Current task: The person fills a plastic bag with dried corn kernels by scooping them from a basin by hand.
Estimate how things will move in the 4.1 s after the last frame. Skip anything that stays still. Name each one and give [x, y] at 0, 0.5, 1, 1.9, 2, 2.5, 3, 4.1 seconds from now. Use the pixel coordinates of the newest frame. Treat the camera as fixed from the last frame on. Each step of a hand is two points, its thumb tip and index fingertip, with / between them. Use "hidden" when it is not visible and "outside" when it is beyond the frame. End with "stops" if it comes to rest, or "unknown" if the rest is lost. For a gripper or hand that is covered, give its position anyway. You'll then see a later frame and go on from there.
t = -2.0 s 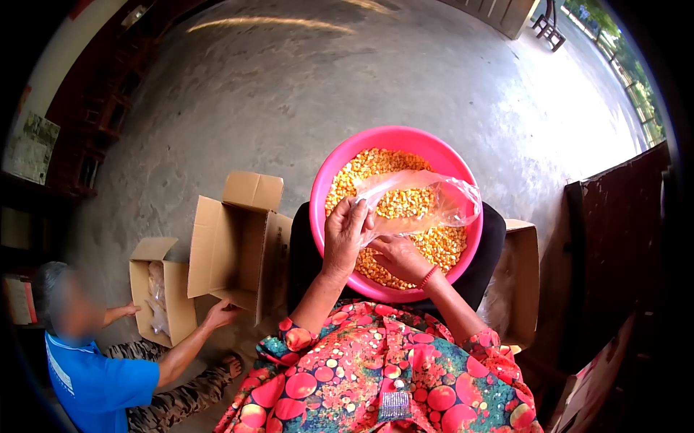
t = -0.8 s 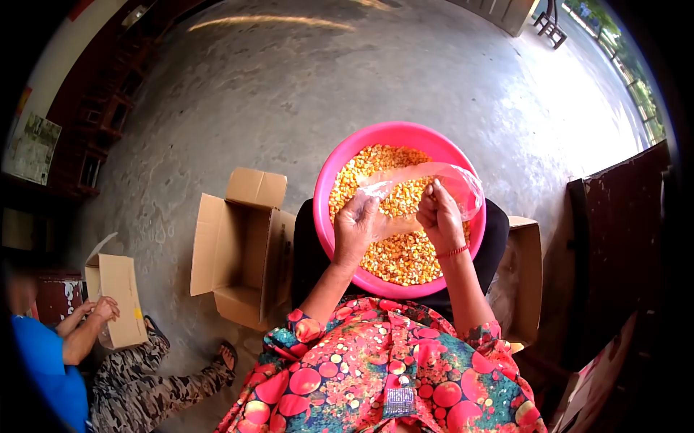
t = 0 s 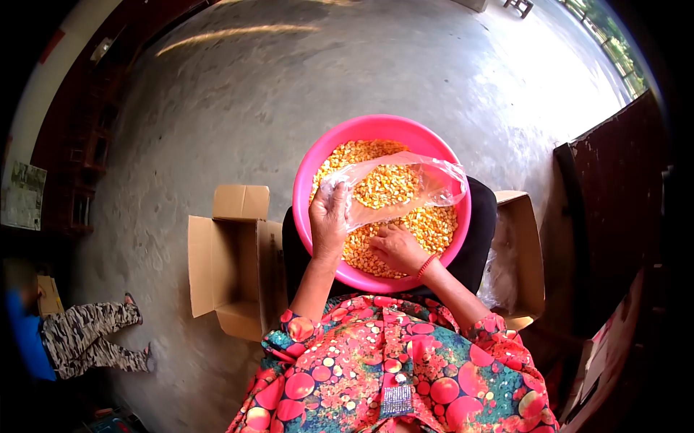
left hand: [343, 186]/[349, 185] [338, 201]/[344, 211] [338, 205]/[344, 211] [252, 249]/[258, 248] [263, 250]/[258, 245] [287, 252]/[258, 246] [288, 266]/[271, 263] [301, 267]/[297, 259]
right hand: [378, 246]/[377, 243] [384, 225]/[379, 232] [395, 192]/[390, 200] [424, 210]/[417, 206] [419, 212]/[412, 210] [398, 235]/[391, 234] [390, 258]/[382, 256] [376, 277]/[364, 275]

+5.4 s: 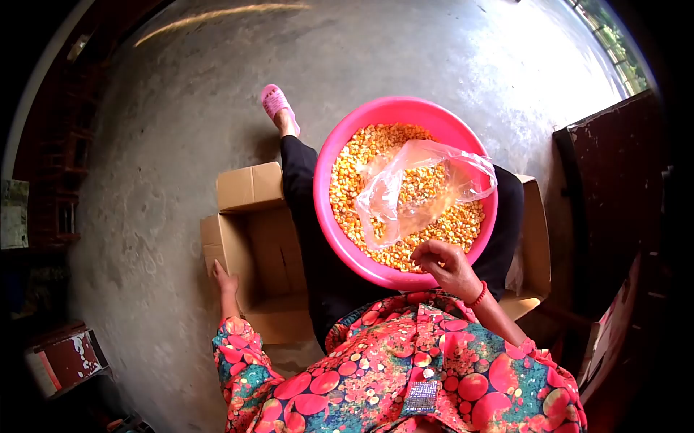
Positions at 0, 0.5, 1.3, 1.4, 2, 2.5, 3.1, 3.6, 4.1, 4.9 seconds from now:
clear plastic bag: [420, 188] [428, 187] [426, 188] [423, 186] [415, 189] [420, 187] [419, 188] [409, 190] [418, 181] [438, 177]
left hand: [229, 275]/[217, 260] [404, 208]/[381, 181] [359, 206]/[372, 221] [361, 209]/[375, 224] [357, 219]/[374, 224] [358, 217]/[372, 223] [352, 217]/[364, 232] [352, 219]/[366, 233] [366, 208]/[376, 212] [445, 201]/[450, 177]
right hand: [422, 260]/[416, 258] [429, 242]/[425, 238] [424, 221]/[423, 236] [433, 198]/[430, 214] [423, 200]/[415, 215] [387, 258]/[389, 254] [418, 218]/[420, 234] [432, 152]/[421, 148] [474, 172]/[483, 143] [434, 215]/[429, 193]

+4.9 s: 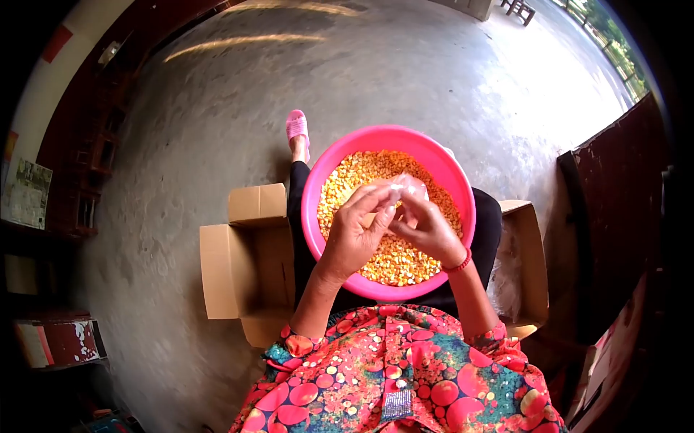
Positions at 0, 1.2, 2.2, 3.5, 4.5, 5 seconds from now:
clear plastic bag: [401, 193] [381, 228] [354, 256] [263, 243] hidden hidden
left hand: [392, 208]/[397, 188] [402, 210]/[405, 187] [383, 245]/[380, 225] [265, 233]/[264, 235] [292, 265]/[288, 269] [301, 230]/[308, 229]
right hand: [392, 225]/[388, 205] [383, 235]/[396, 189] [383, 257]/[372, 235] [422, 245]/[418, 242] [416, 267]/[412, 263] [414, 265]/[411, 260]

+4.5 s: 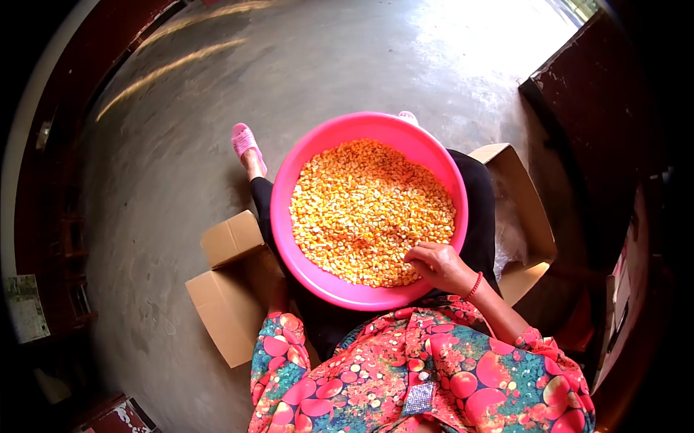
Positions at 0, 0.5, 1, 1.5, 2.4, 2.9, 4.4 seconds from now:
clear plastic bag: hidden hidden [505, 222] [482, 218] [470, 223] [386, 229] [378, 233]
left hand: [289, 283]/[287, 288] [285, 253]/[291, 248] [250, 275]/[255, 269] [261, 273]/[244, 261] [468, 244]/[467, 205] [300, 223]/[316, 234] [337, 225]/[334, 215]
right hand: [418, 264]/[412, 261] [416, 264]/[411, 260] [512, 204]/[509, 199] [463, 223]/[460, 221] [503, 225]/[494, 210] [436, 215]/[427, 208] [417, 225]/[408, 209]

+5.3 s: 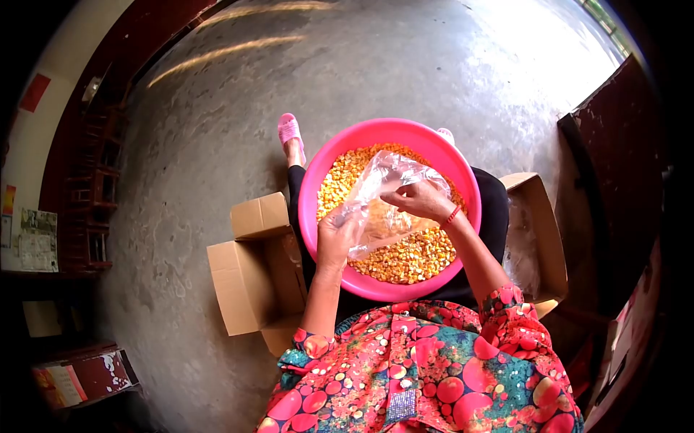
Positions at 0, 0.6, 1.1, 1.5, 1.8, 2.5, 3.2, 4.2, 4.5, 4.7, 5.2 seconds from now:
clear plastic bag: [388, 200] [374, 171] [400, 182] [402, 178] [400, 184] [394, 174] [405, 180] [391, 181] [390, 181] [386, 182] [385, 185]
left hand: [365, 215]/[366, 205] [352, 178]/[347, 169] [364, 172]/[352, 151] [375, 190]/[382, 173] [374, 198]/[370, 174] [362, 179]/[362, 157] [378, 191]/[376, 165] [348, 194]/[352, 165] [341, 194]/[350, 173] [342, 197]/[344, 176] [353, 198]/[322, 178]
right hand: [386, 200]/[388, 181] [404, 210]/[402, 199] [404, 208]/[401, 205] [398, 217]/[394, 234] [401, 168]/[396, 170] [354, 240]/[348, 236] [349, 255]/[345, 249] [387, 172]/[382, 165] [356, 231]/[353, 238] [347, 255]/[342, 246] [356, 265]/[357, 259]

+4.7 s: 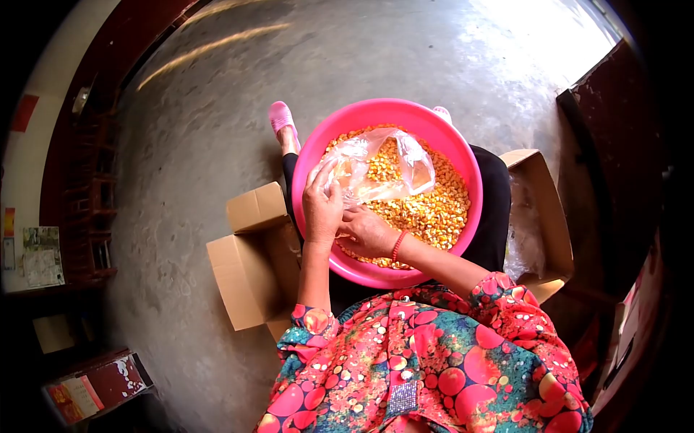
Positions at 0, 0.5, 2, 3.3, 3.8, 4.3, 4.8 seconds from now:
left hand: [334, 184]/[335, 161] [345, 185]/[312, 165] [347, 183]/[339, 168] [358, 180]/[356, 160] [357, 182]/[355, 163] [356, 186]/[356, 170] [357, 192]/[351, 176]
right hand: [344, 243]/[338, 234] [355, 253]/[355, 246] [398, 136]/[399, 133] [362, 247]/[354, 238] [370, 251]/[376, 245] [359, 246]/[370, 247] [398, 140]/[394, 154]

